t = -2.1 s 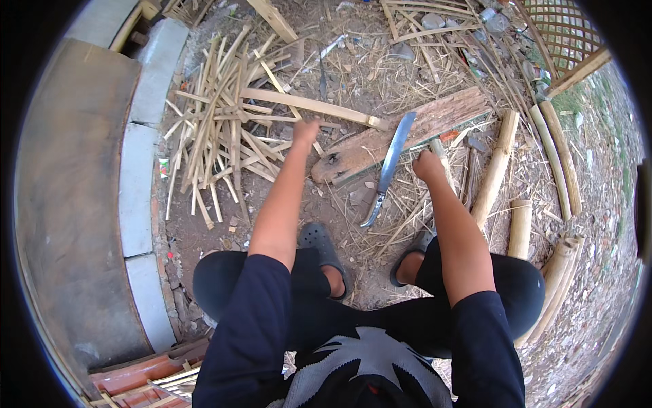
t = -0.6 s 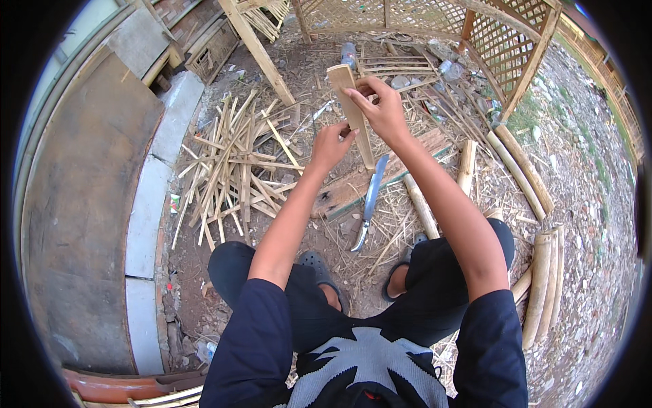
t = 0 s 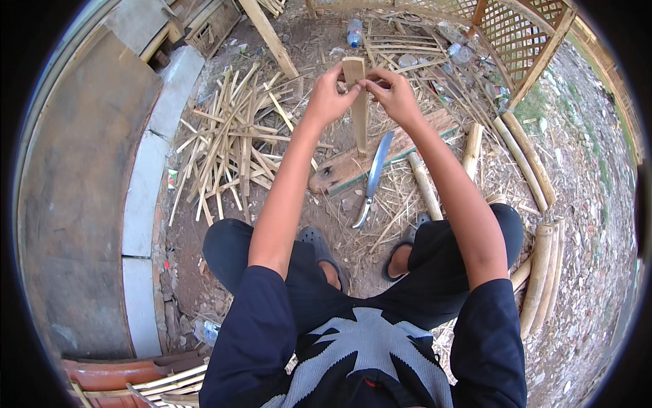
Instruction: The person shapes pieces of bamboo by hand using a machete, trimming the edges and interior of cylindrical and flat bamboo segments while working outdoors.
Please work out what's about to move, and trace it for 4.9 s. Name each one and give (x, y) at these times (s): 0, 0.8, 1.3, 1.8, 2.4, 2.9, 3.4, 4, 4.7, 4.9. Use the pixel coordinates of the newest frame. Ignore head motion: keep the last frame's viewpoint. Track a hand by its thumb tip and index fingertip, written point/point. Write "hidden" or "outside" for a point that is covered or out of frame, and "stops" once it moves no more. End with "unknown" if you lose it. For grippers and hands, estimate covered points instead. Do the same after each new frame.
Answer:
flat bamboo slat: (359, 110) (353, 105) stops
machete: (374, 177) (374, 177) (371, 178) (374, 175) (378, 174) (375, 174) (380, 174) (407, 133) (371, 48) (364, 54)
left hand: (360, 88)/(356, 69) (351, 64)/(347, 58) (355, 66)/(347, 60) (346, 65)/(338, 60) (345, 63)/(336, 61) (341, 67)/(330, 66) (336, 66)/(327, 64) (335, 61)/(324, 60) (341, 58)/(331, 57) (340, 60)/(329, 58)
right hand: (362, 84)/(363, 79) (370, 192)/(385, 201) (356, 216)/(364, 217) (357, 216)/(363, 220) (360, 213)/(368, 213) (358, 210)/(372, 207) (368, 205)/(380, 208) (421, 141)/(428, 133) (386, 85)/(402, 88) (376, 88)/(397, 98)

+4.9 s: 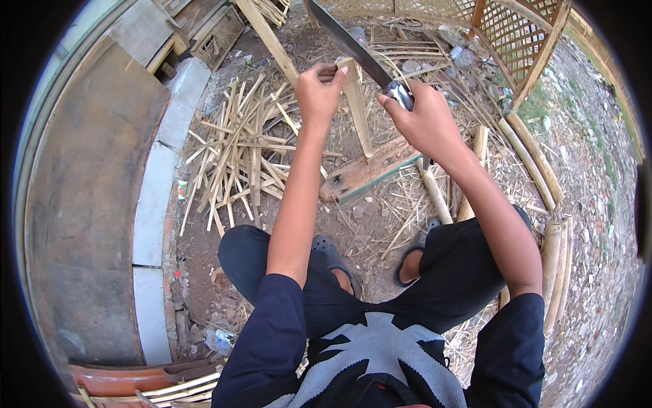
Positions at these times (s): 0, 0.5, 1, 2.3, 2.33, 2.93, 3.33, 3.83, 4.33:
flat bamboo slat: (358, 110) (358, 113) (355, 110) (361, 105) (358, 106) (352, 109) (353, 110) (354, 107) (351, 93)
machete: (371, 64) (369, 70) (396, 79) (401, 185) (398, 186) (397, 184) (399, 169) (414, 68) (349, 74)
right hand: (383, 97)/(403, 106) (382, 100)/(407, 118) (401, 101)/(413, 113) (386, 199)/(401, 198) (381, 208)/(397, 204) (385, 216)/(394, 218) (388, 191)/(389, 193) (410, 96)/(411, 106) (350, 111)/(360, 116)

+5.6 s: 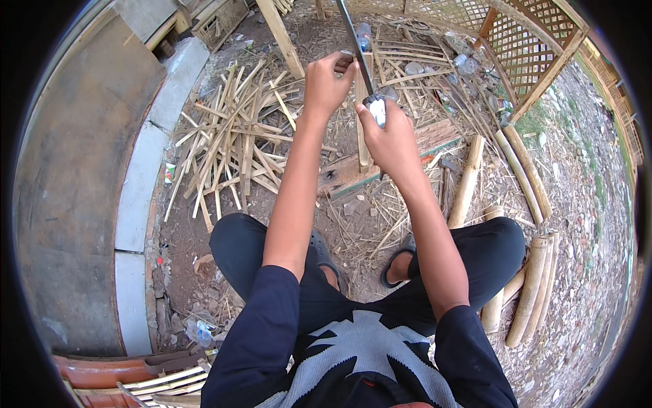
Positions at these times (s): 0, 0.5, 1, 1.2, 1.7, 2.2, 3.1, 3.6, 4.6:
flat bamboo slat: (361, 94) (361, 108) (362, 115) (363, 115) (362, 116) (362, 116) (352, 75) (358, 113) (365, 66)
machete: (363, 67) (385, 53) (372, 62) (371, 61) (368, 62) (369, 64) (360, 63) (363, 62) (367, 59)
left hand: (357, 65)/(351, 63) (354, 66)/(347, 62) (358, 68)/(349, 63) (358, 66)/(351, 62) (358, 62)/(351, 58) (358, 63)/(351, 58) (347, 68)/(353, 83) (353, 63)/(344, 61) (367, 81)/(389, 96)
right hand: (361, 107)/(371, 112) (373, 91)/(384, 100) (369, 101)/(379, 108) (370, 101)/(378, 107) (367, 103)/(377, 109) (367, 103)/(378, 110) (355, 92)/(362, 106) (360, 94)/(371, 109) (371, 80)/(373, 102)

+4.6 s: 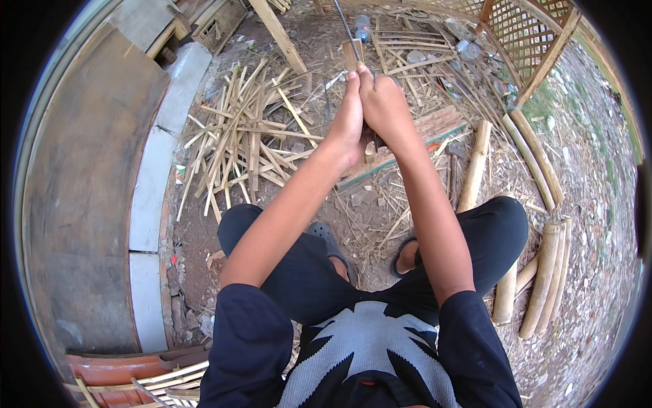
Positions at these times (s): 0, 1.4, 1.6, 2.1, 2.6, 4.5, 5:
flat bamboo slat: (352, 56) (347, 59) (345, 57) (353, 58) (354, 57) (325, 63) (344, 71)
machete: (354, 49) (344, 66) (343, 61) (357, 55) (359, 53) (329, 56) (349, 59)
round bamboo stick mallet: hidden (433, 182) (432, 178) (486, 63) hidden outside outside
left hand: (354, 70)/(381, 83) (346, 78)/(364, 95) (347, 76)/(364, 93) (361, 77)/(376, 92) (364, 78)/(379, 93) (339, 85)/(349, 102) (355, 86)/(366, 113)
right hand: (359, 68)/(366, 90) (434, 214)/(445, 212) (438, 210)/(449, 207) (488, 86)/(492, 86) unknown

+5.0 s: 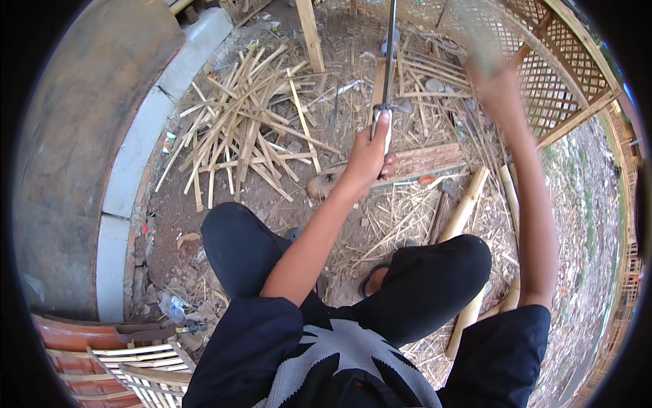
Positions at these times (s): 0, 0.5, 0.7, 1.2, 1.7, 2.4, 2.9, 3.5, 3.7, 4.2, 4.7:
flat bamboo slat: (378, 94) (378, 83) (379, 84) (379, 95) (380, 88) (400, 97) (394, 110) (398, 117) stops
machete: (387, 84) (386, 77) (385, 81) (391, 84) (384, 86) (398, 101) (386, 108) (388, 117) (385, 134) (384, 149) (381, 153)
round bamboo stick mallet: (481, 41) (554, 22) (420, 36) (463, 37) (536, 19) (512, 48) (571, 56) (572, 79) (441, 95) (421, 112) (494, 97)
left hand: (385, 114)/(385, 143) (385, 105)/(382, 133) (382, 108)/(381, 135) (387, 113)/(391, 140) (381, 114)/(384, 140) (389, 130)/(384, 152) (374, 128)/(373, 150) (374, 137)/(371, 160) (381, 154)/(370, 171) (383, 158)/(375, 176) (378, 166)/(371, 182)

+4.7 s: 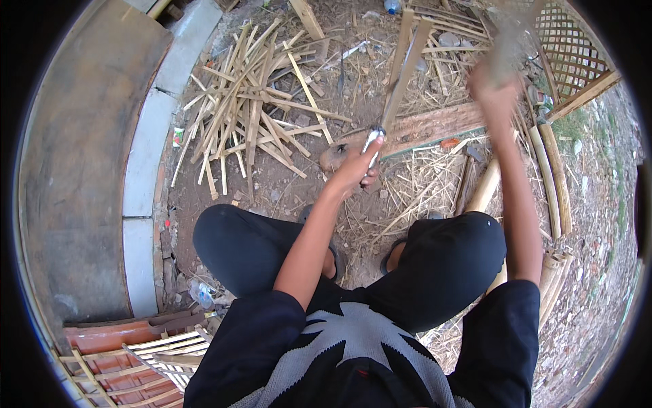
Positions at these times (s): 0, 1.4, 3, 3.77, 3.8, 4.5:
flat bamboo slat: (400, 82) (383, 87) (390, 87) (399, 82) (391, 86) (317, 195)
machete: (383, 122) (366, 139) (370, 147) (374, 151) stops
round bamboo stick mallet: (506, 46) (407, 101) (420, 97) (423, 118) (413, 128) (429, 70)
left hand: (381, 137)/(375, 155) (362, 153)/(360, 173) (358, 176)/(354, 170) (362, 178)/(358, 173) (365, 176)/(360, 171) (358, 191)/(350, 189)
right hand: (475, 67)/(482, 62) (427, 143)/(437, 132) (437, 129)/(445, 121) (432, 132)/(441, 129) (428, 148)/(438, 145) (437, 123)/(445, 120)

